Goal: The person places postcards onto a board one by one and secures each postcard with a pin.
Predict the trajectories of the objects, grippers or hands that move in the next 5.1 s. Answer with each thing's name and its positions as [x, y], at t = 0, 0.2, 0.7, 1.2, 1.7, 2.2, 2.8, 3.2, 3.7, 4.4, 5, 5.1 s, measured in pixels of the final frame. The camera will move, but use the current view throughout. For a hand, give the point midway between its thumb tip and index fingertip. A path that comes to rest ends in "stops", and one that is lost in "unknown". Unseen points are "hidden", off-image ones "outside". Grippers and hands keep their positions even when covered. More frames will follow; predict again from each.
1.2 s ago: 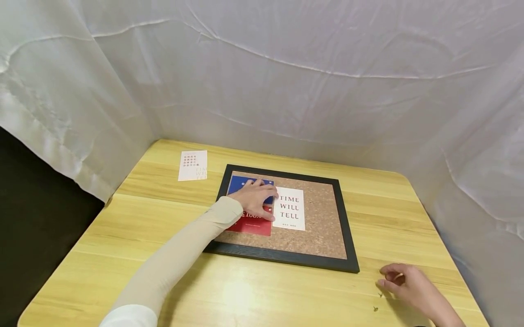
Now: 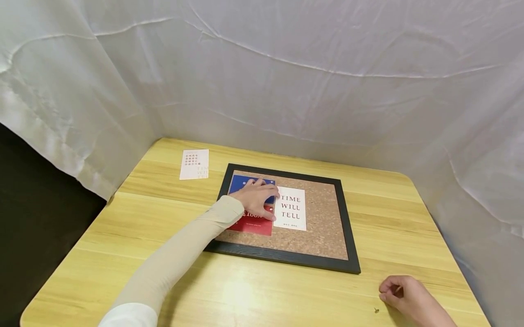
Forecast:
small metal push pin: [380, 294] [379, 290] [373, 276] [371, 262] [365, 250] [360, 238] [353, 225] [347, 214] [339, 201] [325, 190] [313, 188] [311, 188]
right hand: [382, 293] [381, 289] [375, 277] [371, 266] [366, 252] [361, 240] [354, 227] [348, 214] [341, 203] [327, 192] [315, 189] [313, 190]

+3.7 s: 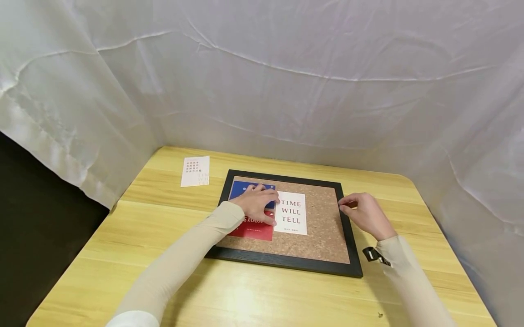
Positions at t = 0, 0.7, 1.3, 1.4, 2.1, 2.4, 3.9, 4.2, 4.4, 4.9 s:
small metal push pin: [339, 204] [325, 193] [313, 192] [311, 191] [302, 194] [301, 194] [301, 195] [301, 195] [301, 195] hidden
right hand: [341, 205] [326, 195] [315, 192] [312, 193] [305, 196] stops

